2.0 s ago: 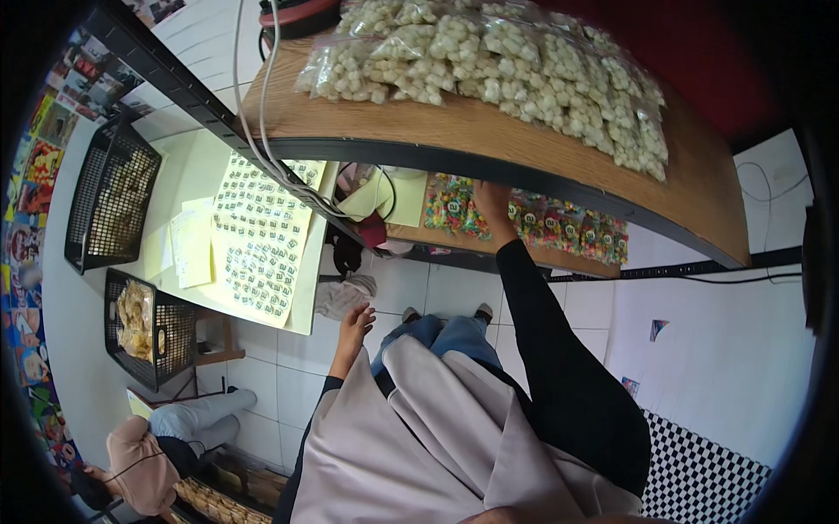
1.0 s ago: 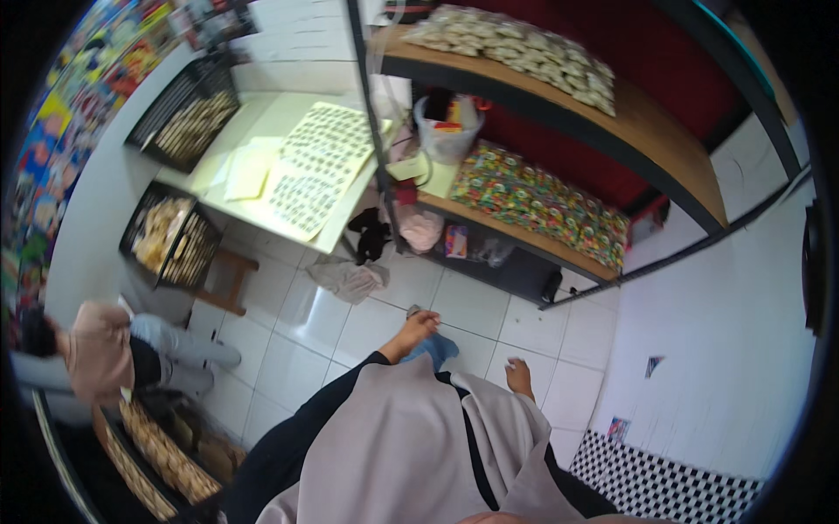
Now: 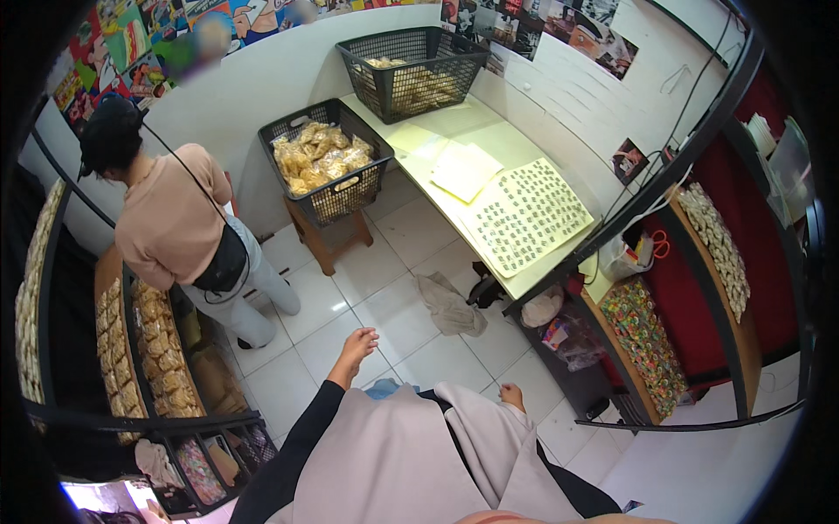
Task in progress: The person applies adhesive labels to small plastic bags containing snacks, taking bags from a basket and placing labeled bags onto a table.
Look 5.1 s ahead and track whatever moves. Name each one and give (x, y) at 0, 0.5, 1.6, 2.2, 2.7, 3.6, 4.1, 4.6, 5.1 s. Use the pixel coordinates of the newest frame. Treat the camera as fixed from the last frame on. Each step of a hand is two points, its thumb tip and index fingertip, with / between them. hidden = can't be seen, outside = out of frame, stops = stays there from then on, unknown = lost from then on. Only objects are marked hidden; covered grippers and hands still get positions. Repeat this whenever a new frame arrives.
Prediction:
small clear snack bag: hidden hidden hidden hidden (405, 99) (444, 44) (478, 148) (463, 177) (463, 177)
left hand: (372, 333)/(375, 330) (357, 296)/(360, 297) (376, 84)/(377, 83) (412, 112)/(424, 105) (413, 98)/(420, 88) (433, 41)/(436, 36) (467, 133)/(480, 129) (469, 211)/(487, 209) (466, 221)/(488, 219)
right hand: (500, 389)/(500, 387) (502, 384)/(505, 378) (536, 265)/(539, 261) (497, 250)/(502, 249) (507, 241)/(512, 238) (495, 219)/(498, 220) (503, 223)/(506, 223) (500, 241)/(503, 239) (491, 229)/(495, 228)

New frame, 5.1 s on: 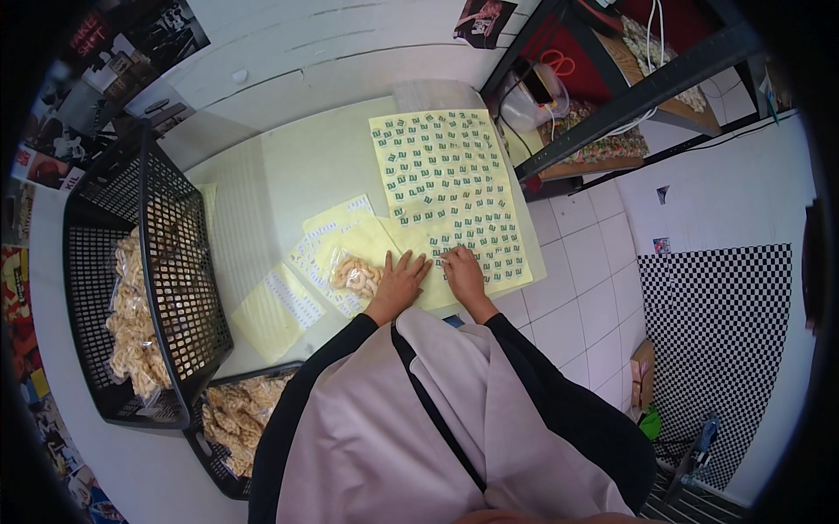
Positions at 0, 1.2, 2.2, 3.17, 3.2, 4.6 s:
small clear snack bag: (354, 275) (354, 275) (363, 267) (404, 296) (403, 296) (386, 284)
round logo sticker: hidden (449, 252) (432, 275) (415, 300) (415, 299) (388, 285)
left hand: (420, 291)/(427, 262) (430, 276)/(427, 251) (370, 267)/(351, 263) (411, 291)/(395, 271) (410, 291)/(394, 271) (382, 279)/(382, 274)
right hand: (446, 265)/(445, 259) (449, 255)/(449, 253) (435, 270)/(434, 264) (416, 286)/(416, 278) (416, 286)/(415, 278) (391, 286)/(388, 272)

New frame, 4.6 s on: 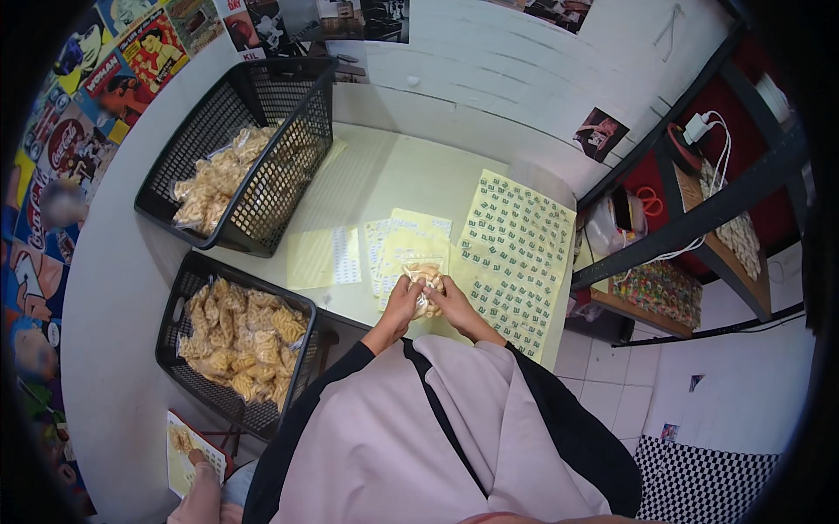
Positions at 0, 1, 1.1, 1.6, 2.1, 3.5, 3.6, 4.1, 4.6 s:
small clear snack bag: (422, 287) (353, 282) (354, 282) (351, 280) (349, 283) (349, 283) (349, 283) (355, 284) (393, 293)
round logo sticker: (423, 287) hidden hidden (345, 286) (347, 283) (347, 283) (347, 283) (368, 288) (394, 294)
left hand: (422, 281)/(424, 282) (371, 308)/(356, 284) (373, 310)/(358, 285) (375, 311)/(365, 283) (388, 302)/(387, 310) (415, 298)/(412, 293) (407, 295)/(401, 286) (362, 278)/(341, 266) (391, 266)/(395, 259)
right hand: (425, 291)/(429, 285) (421, 307)/(416, 288) (423, 311)/(416, 292) (422, 324)/(417, 293) (427, 304)/(424, 299) (430, 300)/(432, 297) (436, 296)/(438, 293) (439, 295)/(441, 292) (426, 273)/(428, 270)

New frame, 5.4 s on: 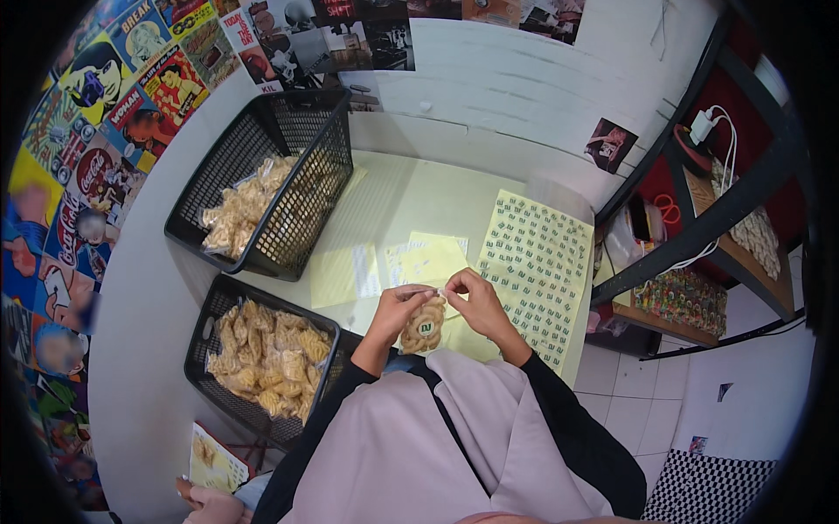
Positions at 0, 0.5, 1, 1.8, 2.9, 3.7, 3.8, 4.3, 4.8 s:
small clear snack bag: (423, 325) (427, 329) (426, 337) (431, 343) (422, 272) (394, 211) (388, 199) stops
round logo sticker: (426, 327) (430, 332) (427, 340) (431, 348) (420, 275) (392, 207) (386, 191) stops
left hand: (432, 295)/(434, 293) (435, 301)/(436, 295) (436, 309)/(433, 305) (438, 356)/(436, 339) (415, 283)/(414, 274) (393, 209)/(380, 203) (389, 189)/(379, 180) (301, 52)/(299, 49) (289, 221)/(297, 213)
right hand: (448, 293)/(453, 290) (451, 297)/(460, 289) (447, 308)/(449, 286) (450, 316)/(450, 308) (419, 294)/(423, 279) (443, 301)/(449, 291) (442, 296)/(448, 287) (436, 300)/(441, 292) (435, 303)/(440, 294)

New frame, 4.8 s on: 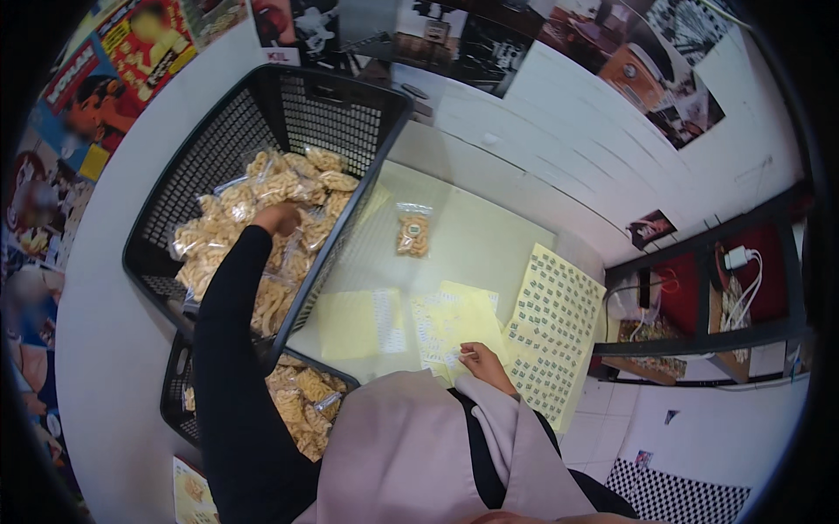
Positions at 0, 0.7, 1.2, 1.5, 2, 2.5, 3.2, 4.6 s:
small clear snack bag: (291, 225) (300, 181) (434, 298) (455, 385) (456, 402) (456, 400) (498, 406) (491, 419)
round logo sticker: hidden hidden hidden hidden hidden (514, 360) (511, 411) (499, 419)
left hand: (286, 234)/(296, 224) (291, 170)/(290, 162) (424, 278)/(433, 262) (470, 368)/(468, 368) (474, 396)/(483, 373) (475, 390)/(476, 372) (500, 369)/(497, 369) (489, 405)/(485, 393)
right hand: (461, 358)/(464, 347) (485, 358)/(489, 349) (525, 375)/(527, 369) (512, 371)/(516, 365) (513, 365)/(513, 364) (519, 364)/(518, 362) (521, 409)/(525, 404) (507, 418)/(510, 414)

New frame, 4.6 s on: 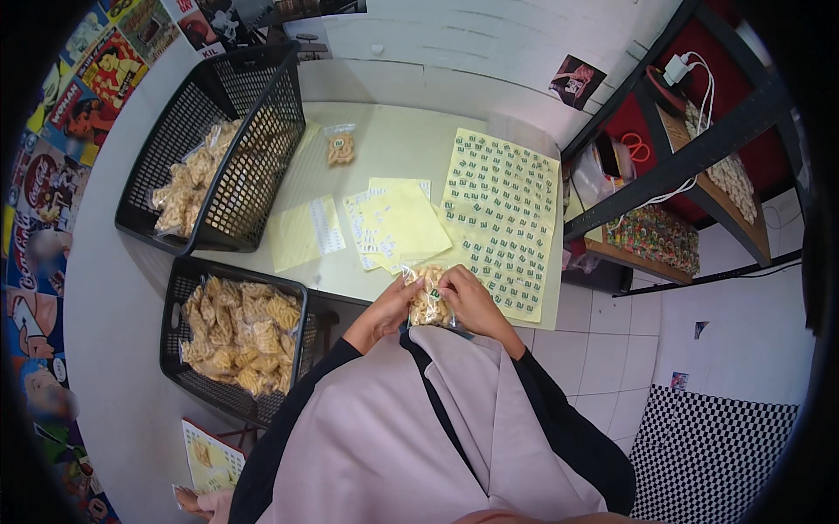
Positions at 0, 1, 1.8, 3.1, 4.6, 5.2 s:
small clear snack bag: (430, 297) (434, 292) (427, 275) (391, 232) (380, 234) (357, 237)
round logo sticker: (435, 293) (438, 295) (428, 273) (391, 226) (379, 239) (358, 242)
left hand: (423, 280)/(425, 275) (438, 303)/(436, 273) (428, 270)/(422, 258) (389, 217)/(388, 216) (375, 206)/(377, 208) (353, 211)/(356, 217)
right hand: (444, 291)/(447, 287) (446, 285)/(454, 268) (439, 273)/(443, 268) (396, 239)/(403, 228) (379, 243)/(387, 231) (399, 251)/(404, 239)

